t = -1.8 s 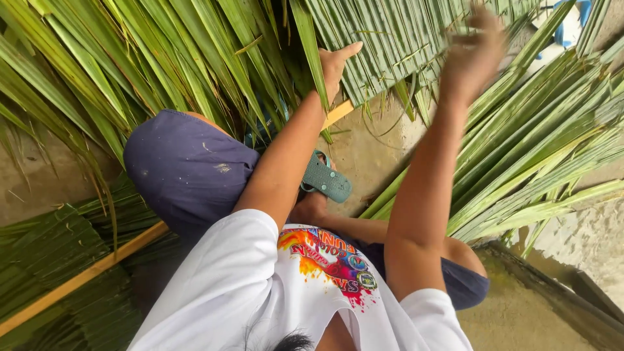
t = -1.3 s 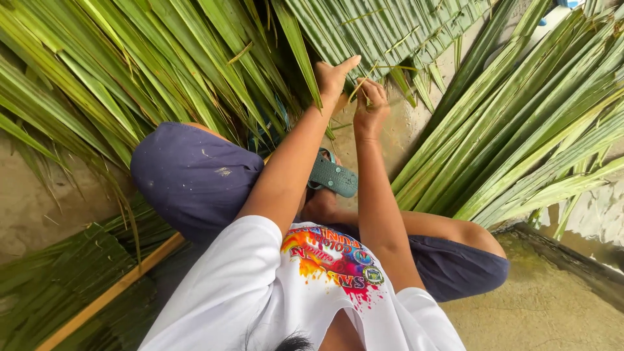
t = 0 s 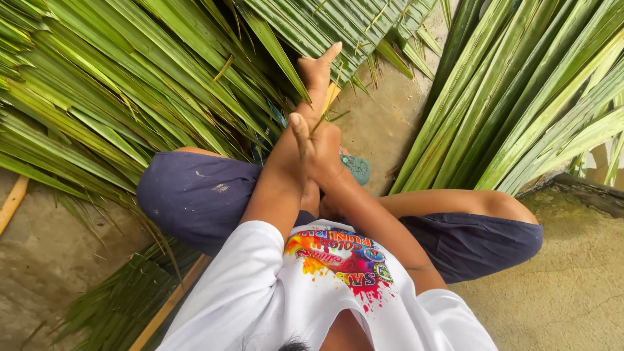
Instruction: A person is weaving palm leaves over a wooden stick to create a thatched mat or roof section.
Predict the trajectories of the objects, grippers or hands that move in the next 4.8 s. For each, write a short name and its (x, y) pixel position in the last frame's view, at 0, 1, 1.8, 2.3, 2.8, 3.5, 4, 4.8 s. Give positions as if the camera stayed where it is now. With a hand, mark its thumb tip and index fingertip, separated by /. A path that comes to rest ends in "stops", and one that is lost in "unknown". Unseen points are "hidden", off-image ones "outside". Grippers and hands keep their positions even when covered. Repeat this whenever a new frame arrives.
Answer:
stitched palm thatch panel on wooden stick: (331, 27) (328, 24) (346, 27) (344, 19) (366, 3) (334, 20) (334, 33) (320, 26)
thin binding strip: (346, 83) (385, 78) hidden hidden hidden hidden (420, 54) (420, 54)
left hand: (336, 44)/(319, 69) (337, 44)/(316, 66) (285, 4)/(282, 4) unknown
right hand: (295, 118)/(303, 144) (325, 113)/(313, 143) (333, 160)/(341, 84) (401, 57)/(390, 58) (359, 59)/(359, 52) (356, 74)/(359, 63) (365, 77)/(363, 75) (337, 69)/(333, 72)

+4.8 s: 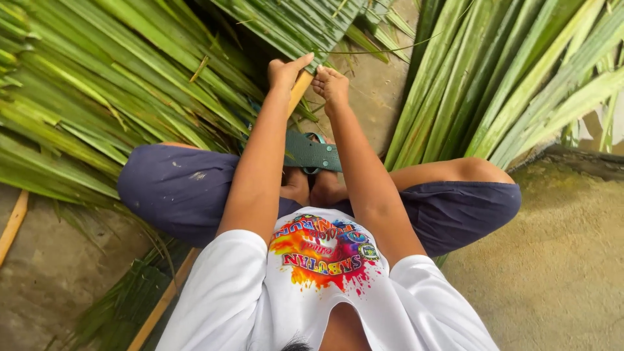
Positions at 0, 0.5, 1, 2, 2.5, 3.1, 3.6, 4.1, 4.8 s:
long dark green palm leaves: hidden hidden (428, 57) (586, 76) (302, 67) (299, 65) (298, 63) (297, 65) (299, 72)
left hand: (308, 55)/(298, 72) (312, 54)/(302, 65) (295, 44)/(294, 51) (285, 35)/(298, 16) (280, 60)/(283, 63) (283, 62)/(269, 50) (286, 56)/(278, 53) (285, 55)/(278, 57) (281, 50)/(269, 63)
right hand: (321, 66)/(317, 69) (398, 73)/(408, 71) (433, 77)/(438, 78) outside (296, 70)/(308, 66) (306, 62)/(309, 49) (300, 50)/(303, 38) (297, 51)/(301, 37) (298, 58)/(306, 43)

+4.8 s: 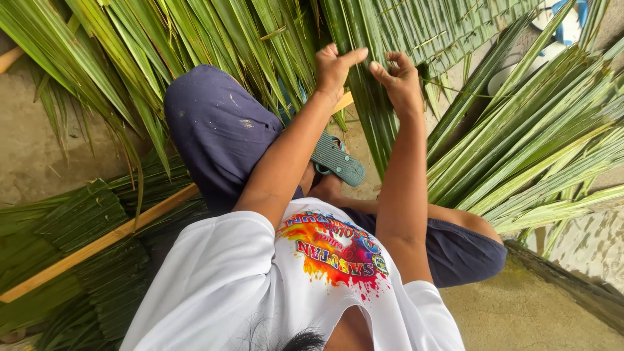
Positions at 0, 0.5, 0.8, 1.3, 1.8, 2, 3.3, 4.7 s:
long dark green palm leaves: (366, 78) (357, 93) (353, 97) (354, 100) (353, 99) (353, 99) (357, 104) (361, 118)
left hand: (362, 52)/(345, 57) (347, 74)/(332, 76) (343, 77)/(329, 80) (343, 79)/(331, 80) (344, 79)/(329, 81) (346, 78)/(320, 76) (351, 87)/(331, 92) (351, 89)/(326, 92)
right hand: (373, 66)/(383, 58) (372, 135)/(382, 133) (368, 139)/(374, 135) (362, 118)/(371, 109) (359, 112)/(365, 109) (360, 110)/(364, 107) (361, 114)/(364, 110) (347, 122)/(364, 117)

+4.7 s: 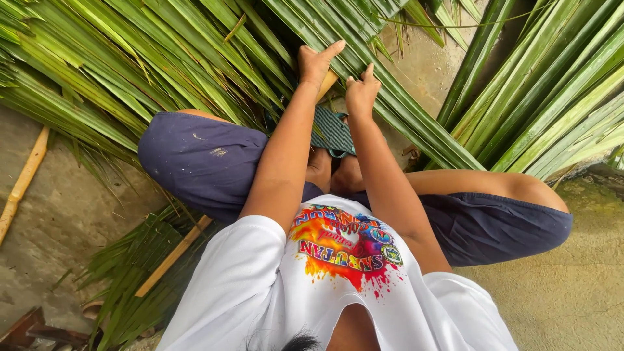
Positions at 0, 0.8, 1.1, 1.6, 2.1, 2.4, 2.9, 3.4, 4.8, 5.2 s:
stitched palm thatch panel on wooden stick: (361, 14) outside outside outside outside outside outside outside outside outside
long dark green palm leaves: (366, 68) (327, 33) (318, 22) (313, 10) (304, 4) (301, 3) (300, 4) (295, 4) outside outside
left hand: (343, 40)/(317, 54) (335, 31)/(318, 49) (334, 27)/(309, 51) outside (336, 13)/(321, 43) (332, 14)/(317, 47) (332, 12)/(317, 47) (328, 10)/(315, 34) (348, 8)/(322, 32) (347, 4)/(338, 23)
right hand: (351, 78)/(372, 64) (347, 37)/(346, 40) (346, 32)/(348, 40) (349, 30)/(349, 34) (350, 33)/(350, 32) (356, 24)/(349, 23) (361, 21)/(349, 15) (337, 56)/(332, 66) (364, 17)/(369, 21) (358, 15)/(360, 15)

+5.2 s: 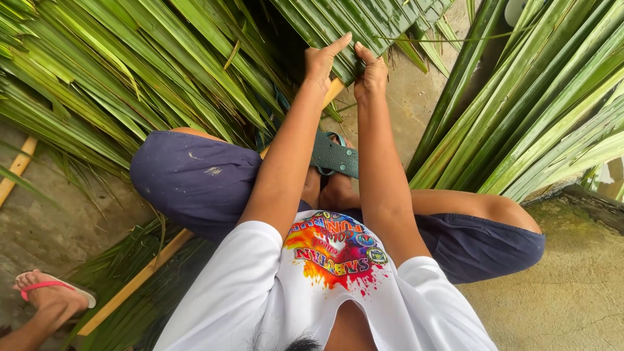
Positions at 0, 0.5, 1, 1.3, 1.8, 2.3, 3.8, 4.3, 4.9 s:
stitched palm thatch panel on wooden stick: (351, 24) (352, 27) (364, 23) (356, 19) (341, 28) (359, 29) (360, 25) (361, 23) (355, 26)
thin binding strip: (453, 39) (453, 39) (453, 39) (432, 40) (409, 51) (424, 90) (376, 212) (388, 212) (365, 208)
left hand: (349, 37)/(340, 52) (351, 38)/(343, 51) (354, 43)/(339, 59) (357, 48)/(335, 64) (357, 56)/(341, 67) (352, 40)/(335, 56) stops
right hand: (359, 47)/(361, 46) (367, 50)/(368, 51) (370, 50)/(372, 53) outside outside (408, 36)/(410, 39) (365, 39)/(365, 44) (384, 43)/(386, 45) (357, 82)/(358, 81)

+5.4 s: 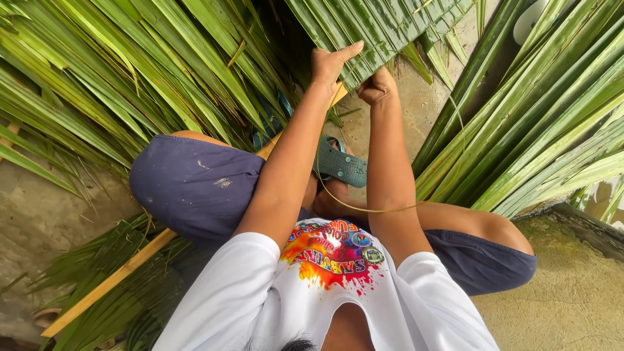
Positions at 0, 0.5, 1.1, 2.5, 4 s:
stitched palm thatch panel on wooden stick: (366, 31) (367, 28) (364, 30) (366, 13) (363, 19)
thin binding strip: (375, 211) (374, 210) (374, 211) (372, 227) hidden
left hand: (359, 46)/(351, 53) (362, 48)/(355, 49) (362, 48)/(356, 50) (360, 48)/(337, 65) (349, 35)/(330, 53)
right hand: (369, 69)/(368, 70) (369, 67)/(367, 69) (366, 68)/(364, 70) (357, 74)/(356, 71) unknown

